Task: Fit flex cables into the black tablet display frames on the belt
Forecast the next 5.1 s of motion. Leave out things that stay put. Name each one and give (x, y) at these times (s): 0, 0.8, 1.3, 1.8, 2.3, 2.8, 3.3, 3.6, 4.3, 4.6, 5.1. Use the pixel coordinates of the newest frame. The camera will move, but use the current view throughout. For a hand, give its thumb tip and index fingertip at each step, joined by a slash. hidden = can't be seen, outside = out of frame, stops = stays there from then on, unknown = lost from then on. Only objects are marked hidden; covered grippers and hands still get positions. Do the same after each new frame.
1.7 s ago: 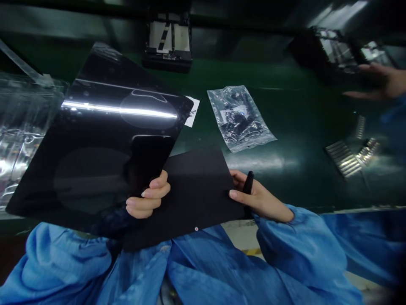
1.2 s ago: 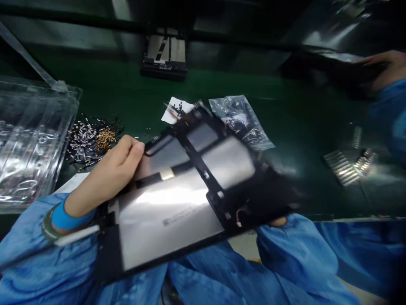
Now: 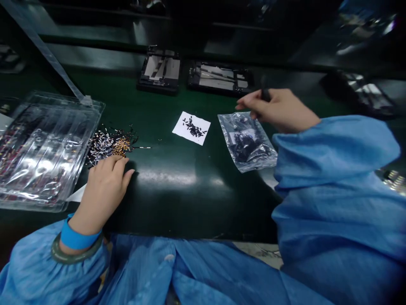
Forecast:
black tweezers: (265, 93) (155, 166) (150, 161) (188, 123) (191, 113) (169, 119) (166, 140) (168, 140) (164, 149) (161, 149) (130, 137)
left hand: (134, 170)/(130, 162) (136, 169)/(132, 154) (135, 167)/(132, 153) (137, 166)/(134, 156) (137, 167)/(136, 158) (136, 168)/(136, 160) (135, 168)/(137, 161) (133, 167)/(135, 159) (129, 165)/(130, 154) (131, 162)/(128, 147) (133, 164)/(130, 150)
right hand: (244, 98)/(238, 103) (151, 160)/(147, 151) (147, 155)/(139, 150) (188, 127)/(189, 126) (189, 118)/(189, 117) (170, 124)/(172, 123) (164, 145)/(161, 143) (165, 147)/(160, 146) (162, 156)/(160, 153) (157, 156)/(158, 155) (125, 140)/(126, 137)

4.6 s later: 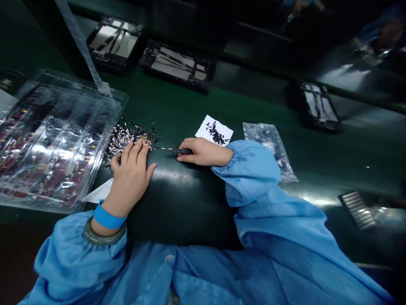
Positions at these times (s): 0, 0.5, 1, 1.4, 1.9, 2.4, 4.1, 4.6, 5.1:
black tweezers: (183, 152) (149, 134) (157, 140) (150, 143) (154, 130) (152, 136) hidden hidden hidden
black tablet display frame: (320, 105) (320, 105) (320, 105) (320, 105) (320, 105) (320, 105) hidden hidden (286, 140)
left hand: (153, 163)/(149, 147) (154, 165)/(150, 150) (154, 166)/(151, 151) (154, 166)/(150, 150) (153, 166)/(150, 151) (154, 166)/(151, 151) (143, 159)/(148, 156) (144, 160)/(149, 154) (183, 177)/(180, 158)
right hand: (178, 159)/(178, 157) (145, 137)/(144, 134) (155, 138)/(148, 134) (150, 141)/(144, 138) (149, 135)/(147, 137) (152, 139)/(146, 136) unknown

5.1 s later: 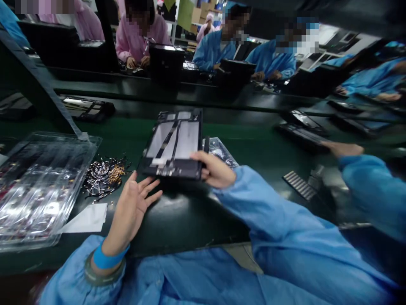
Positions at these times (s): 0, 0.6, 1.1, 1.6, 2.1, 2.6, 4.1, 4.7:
black tweezers: hidden (271, 186) (252, 176) (253, 176) (206, 173) (171, 188) (191, 175) (189, 176)
black tablet display frame: (176, 144) (169, 229) (164, 218) (163, 217) (169, 220) (166, 223) stops
left hand: (135, 180)/(142, 173) (145, 189)/(134, 178) (143, 193)/(134, 178) (144, 193)/(139, 183) (146, 201)/(144, 188) (164, 207)/(157, 213) (68, 197)/(59, 189) (23, 188)/(16, 187)
right hand: (186, 152)/(196, 160) (283, 174)/(259, 183) (237, 171)/(241, 172) (238, 171)/(240, 173) (204, 169)/(202, 173) (162, 187)/(163, 192) (173, 178)/(178, 181) (171, 180)/(176, 182)

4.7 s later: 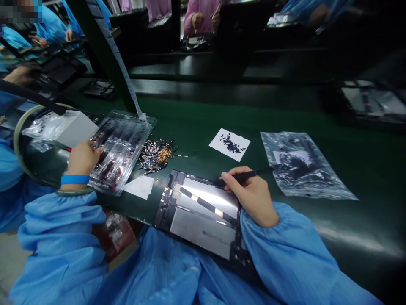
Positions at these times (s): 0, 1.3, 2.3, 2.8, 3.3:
black tweezers: (246, 175) (257, 178) (234, 190) (229, 202) (236, 207)
thin black flex cable: hidden hidden (204, 183) (198, 184) (198, 177)
left hand: (104, 149)/(101, 147) (120, 143)/(119, 143) (208, 197)/(203, 204) (195, 195)/(197, 194) (194, 192)/(194, 188)
right hand: (220, 173)/(225, 177) (241, 171)/(232, 174) (212, 183)/(217, 191) (220, 189)/(214, 192) (224, 188)/(217, 190)

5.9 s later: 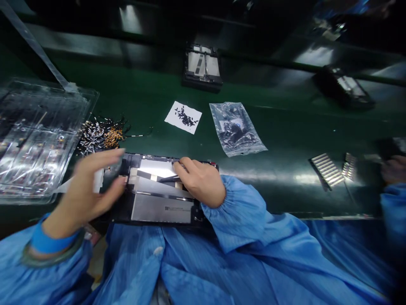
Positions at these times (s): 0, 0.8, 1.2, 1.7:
black tweezers: (168, 179) (183, 184) stops
left hand: (125, 175)/(124, 154) (157, 168)/(174, 164) stops
right hand: (182, 167)/(177, 168) (190, 174)/(182, 169) (194, 174)/(187, 168) (194, 174)/(187, 169)

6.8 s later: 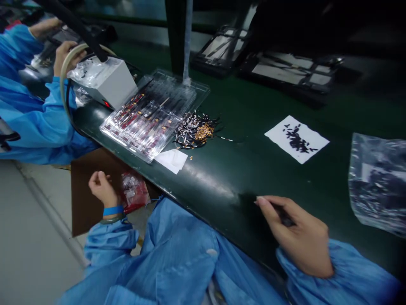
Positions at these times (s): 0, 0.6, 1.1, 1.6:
black tweezers: (284, 218) (268, 220) (283, 230) (236, 215)
thin black flex cable: hidden hidden (198, 174) (238, 176)
left hand: (100, 171)/(98, 170) (159, 111)/(158, 104) (214, 150)/(210, 156) (241, 200)/(235, 204)
right hand: (258, 201)/(257, 201) (254, 201)/(248, 202) (261, 203)/(253, 203) (248, 195)/(236, 190)

